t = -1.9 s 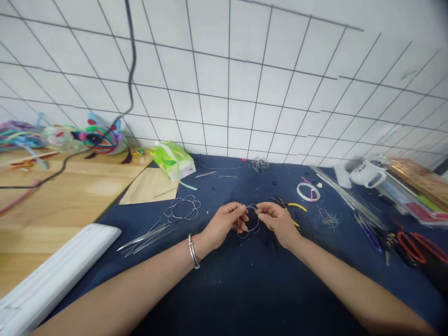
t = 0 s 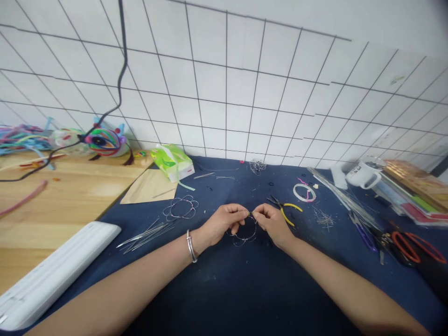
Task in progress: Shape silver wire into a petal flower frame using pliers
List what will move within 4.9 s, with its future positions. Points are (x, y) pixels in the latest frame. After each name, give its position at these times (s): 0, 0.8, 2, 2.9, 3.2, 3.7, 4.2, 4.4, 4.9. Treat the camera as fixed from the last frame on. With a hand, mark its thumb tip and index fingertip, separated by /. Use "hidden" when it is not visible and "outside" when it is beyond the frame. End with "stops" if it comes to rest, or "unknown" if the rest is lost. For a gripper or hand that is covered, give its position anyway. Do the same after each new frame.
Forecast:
silver wire flower frame: (244, 230) (241, 220) (243, 228) (242, 220) (243, 221) (241, 220) (241, 216) stops
left hand: (248, 213)/(248, 217) (239, 205)/(240, 211) (243, 212)/(244, 215) (237, 205)/(238, 207) (240, 207)/(240, 211) (237, 204)/(237, 208) stops
right hand: (257, 214)/(255, 217) (255, 220)/(252, 221) (255, 217)/(253, 216) (258, 213)/(257, 218) (258, 214)/(259, 219) (256, 224)/(257, 228) (253, 224)/(253, 229) (253, 225)/(253, 230) (258, 216)/(258, 222)

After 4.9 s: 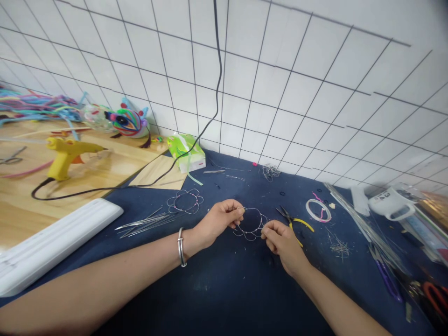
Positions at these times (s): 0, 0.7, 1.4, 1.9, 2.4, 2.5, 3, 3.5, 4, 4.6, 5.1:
silver wire flower frame: (250, 223) (251, 233) (250, 238) (249, 243) (250, 246) (249, 246) (253, 245) (252, 242) (252, 238) (255, 241) (253, 246)
left hand: (245, 210)/(244, 214) (248, 218)/(248, 221) (249, 218)/(249, 223) (250, 226)/(248, 230) (252, 227)/(253, 234) (252, 227)/(253, 233) (256, 226)/(254, 233) (257, 221)/(256, 230) (257, 218)/(256, 229) (254, 225)/(256, 230) (254, 225)/(254, 232)
right hand: (266, 229)/(265, 236) (269, 225)/(268, 231) (268, 226)/(266, 230) (267, 230)/(264, 233) (265, 229)/(261, 228) (264, 230)/(260, 229) (262, 232)/(257, 232) (262, 232)/(257, 232) (261, 231)/(255, 229) (265, 229)/(256, 228) (261, 235)/(256, 233)

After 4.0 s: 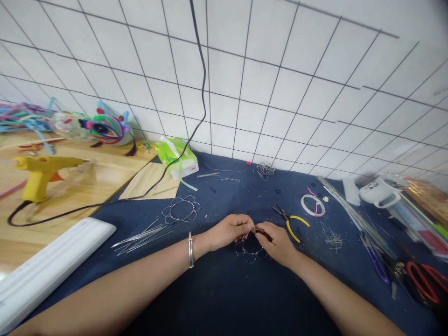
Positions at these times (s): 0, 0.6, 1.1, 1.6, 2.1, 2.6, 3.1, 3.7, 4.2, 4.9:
silver wire flower frame: (251, 244) (254, 246) (253, 251) (257, 253) (254, 253) (253, 253) (255, 251) (250, 249) (248, 244) (247, 234)
left hand: (254, 225)/(254, 234) (252, 231)/(254, 235) (252, 231)/(253, 237) (256, 235)/(257, 238) (254, 236)/(255, 240) (253, 228)/(252, 234) (256, 227)/(256, 231) (251, 228)/(252, 230) (249, 224)/(251, 226) (246, 217)/(246, 218)
right hand: (259, 235)/(253, 234) (263, 233)/(255, 233) (259, 239)/(254, 238) (264, 234)/(262, 241) (262, 233)/(262, 240) (261, 233)/(260, 240) (265, 228)/(261, 231) (269, 226)/(259, 227) (264, 229)/(256, 227) (260, 223)/(254, 223)

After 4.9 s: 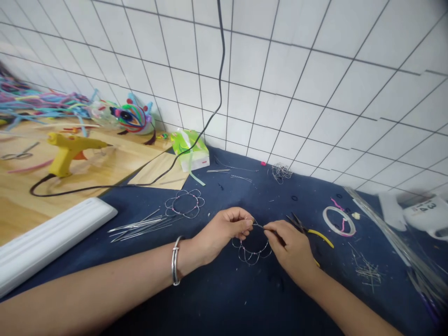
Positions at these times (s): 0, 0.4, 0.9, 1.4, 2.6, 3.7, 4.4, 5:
silver wire flower frame: (253, 244) (254, 247) (253, 252) (256, 259) (255, 266) (255, 229) (254, 222) (255, 247)
yellow-handled pliers: (307, 231) (307, 231) (307, 231) (307, 231) (307, 231) (309, 238) (309, 218) (273, 192)
left hand: (253, 222)/(253, 223) (255, 225)/(254, 228) (256, 227)/(256, 234) (256, 230)/(257, 235) (261, 235)/(260, 241) (253, 208)/(249, 206) (252, 201)/(250, 198) (261, 220)/(259, 218)
right hand: (270, 232)/(263, 231) (270, 234)/(264, 233) (269, 238)/(262, 233) (275, 232)/(266, 229) (275, 232)/(264, 236) (311, 254)/(314, 232) (305, 222)/(301, 220) (267, 202)/(265, 197)

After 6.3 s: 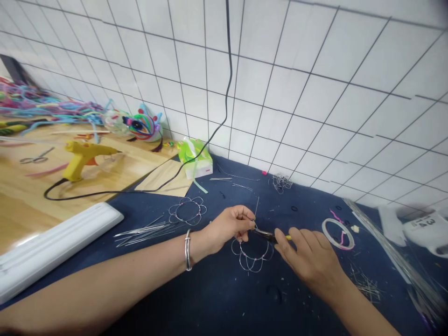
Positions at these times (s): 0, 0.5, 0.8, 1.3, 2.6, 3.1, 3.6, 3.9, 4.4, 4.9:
silver wire flower frame: (253, 250) (252, 254) (253, 254) (254, 256) (251, 252) (254, 253) (253, 254) (253, 252) (254, 248) (256, 240)
left hand: (255, 224)/(255, 221) (256, 228)/(255, 221) (256, 228)/(255, 222) (257, 229)/(256, 223) (258, 228)/(257, 217) (259, 227)/(258, 222) (259, 232)/(258, 230) (260, 232)/(257, 229) (260, 229)/(258, 226) (260, 225)/(257, 224)
right hand: (287, 247)/(277, 234) (286, 248)/(275, 236) (287, 247)/(276, 236) (285, 249)/(276, 236) (279, 252)/(278, 235) (285, 250)/(280, 234) (286, 250)/(280, 236) (285, 249)/(279, 235) (283, 246)/(278, 236) (282, 245)/(275, 244)

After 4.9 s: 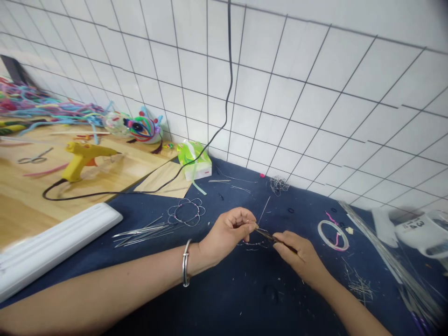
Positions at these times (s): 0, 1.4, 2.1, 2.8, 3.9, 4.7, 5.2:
silver wire flower frame: (253, 240) (253, 262) (259, 263) (254, 258) (258, 262) (260, 263) (257, 252)
yellow-handled pliers: (277, 241) (277, 215) (287, 217) (289, 218) (287, 219) (288, 220) (284, 218)
left hand: (257, 225)/(255, 224) (261, 241)/(258, 240) (262, 243)/(263, 241) (260, 237)/(258, 236) (261, 247)/(262, 244) (261, 243)/(263, 246) (257, 233)/(259, 237)
right hand: (278, 245)/(271, 244) (267, 230)/(271, 222) (274, 227)/(278, 220) (273, 230)/(279, 221) (273, 231)/(276, 225) (273, 231)/(276, 226) (277, 228)/(275, 223)

